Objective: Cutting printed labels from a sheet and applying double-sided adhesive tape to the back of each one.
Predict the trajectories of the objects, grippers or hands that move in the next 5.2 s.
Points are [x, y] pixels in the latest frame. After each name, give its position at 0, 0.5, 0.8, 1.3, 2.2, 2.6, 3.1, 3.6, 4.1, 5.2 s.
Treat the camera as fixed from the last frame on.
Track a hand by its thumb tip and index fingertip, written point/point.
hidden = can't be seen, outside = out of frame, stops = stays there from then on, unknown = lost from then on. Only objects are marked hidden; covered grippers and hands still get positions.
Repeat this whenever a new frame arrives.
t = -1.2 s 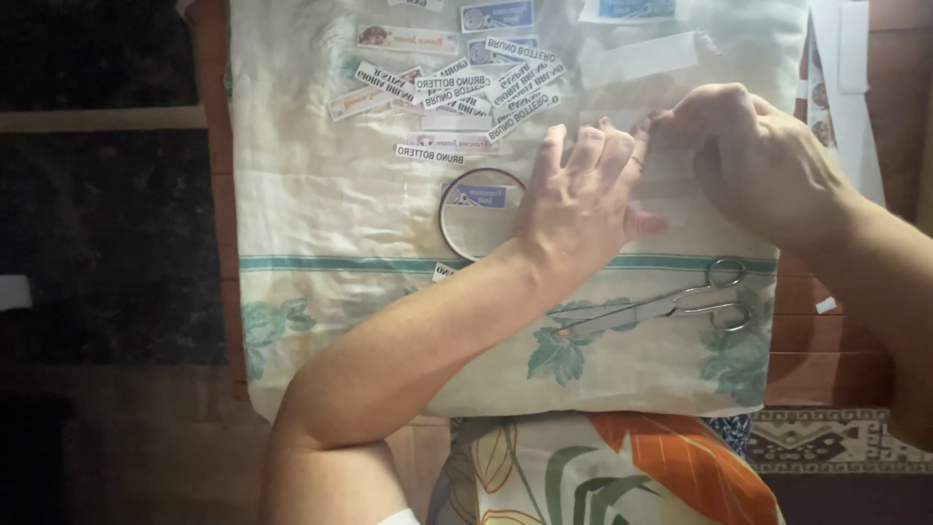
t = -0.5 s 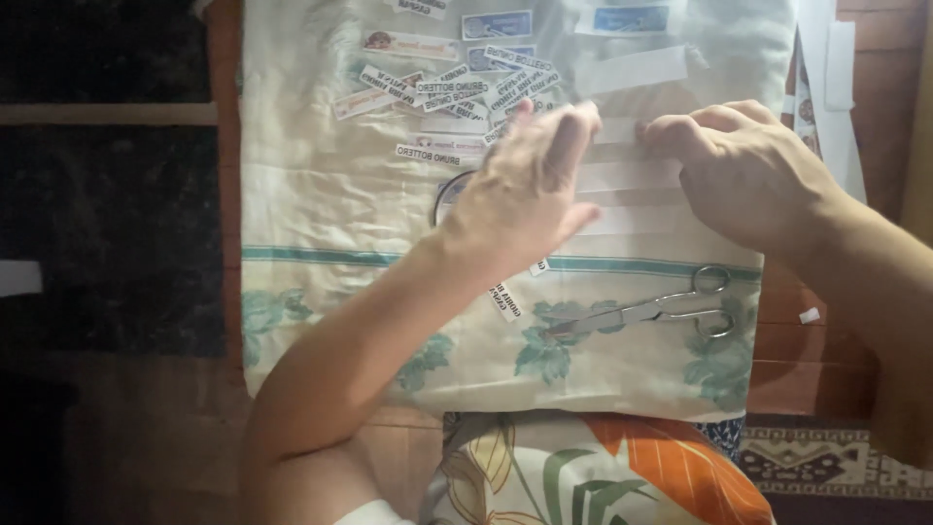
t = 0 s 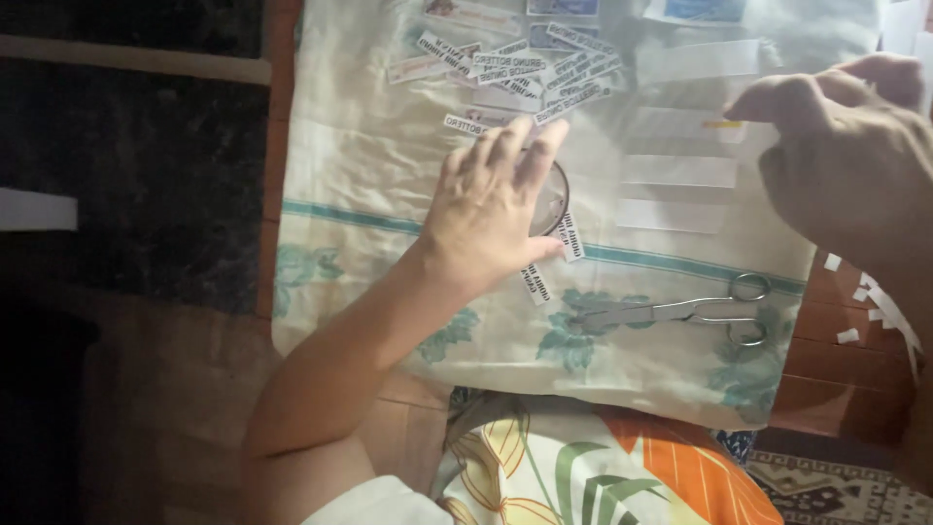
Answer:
roll of amber adhesive tape: [525, 194] [554, 205] [572, 211] [612, 217] [613, 238] [619, 237] [616, 237] [615, 253] [615, 254] [617, 243]
metal scissors: [682, 311] [682, 311] [682, 311] [682, 311] [682, 311] [683, 312] [702, 325] [796, 294] [741, 272] [755, 125]
small piece of yellow tape: hidden hidden hidden hidden [675, 175] [651, 165] [647, 181] [661, 197] [665, 200] hidden
left hand: [565, 255]/[558, 123] [566, 254]/[596, 125] [587, 263]/[609, 133] [651, 264]/[641, 168] [653, 235]/[671, 182] [651, 219]/[625, 166] [648, 232]/[674, 169] [645, 272]/[686, 180] [647, 289]/[690, 184] [653, 269]/[675, 200]
right hand: [792, 133]/[741, 106] [646, 200]/[633, 155] [613, 215]/[614, 173] [653, 167]/[668, 168] [736, 234]/[742, 234] [745, 337]/[752, 304] [771, 357]/[782, 319] [837, 401]/[845, 325] [767, 358]/[830, 307] [675, 190]/[745, 147]

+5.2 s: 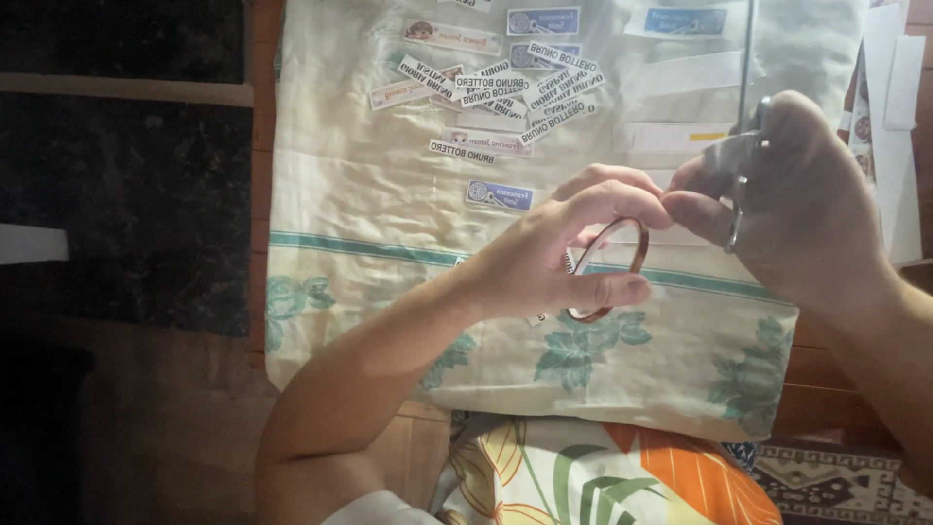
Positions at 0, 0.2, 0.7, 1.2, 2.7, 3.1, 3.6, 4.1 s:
roll of amber adhesive tape: [608, 270] [606, 267] [597, 260] [598, 260] [594, 260] [596, 268] [603, 268] [517, 220]
metal scissors: [741, 146] [730, 153] [790, 286] [733, 259] [711, 315] [684, 323] stops
small piece of yellow tape: hidden hidden [635, 219] [642, 218] [649, 202] [662, 209] [669, 219] [729, 142]
left hand: [646, 294]/[665, 224] [642, 290]/[667, 213] [627, 298]/[659, 199] [624, 307]/[661, 204] [620, 311]/[645, 197] [630, 319]/[635, 190] [627, 324]/[643, 203] [559, 239]/[548, 167]
right hand: [666, 206]/[733, 161] [673, 202]/[745, 167] [834, 391]/[798, 289] [760, 344]/[814, 272] [770, 349]/[806, 341] [766, 303]/[757, 294] [678, 202]/[681, 194] [748, 117]/[750, 135]

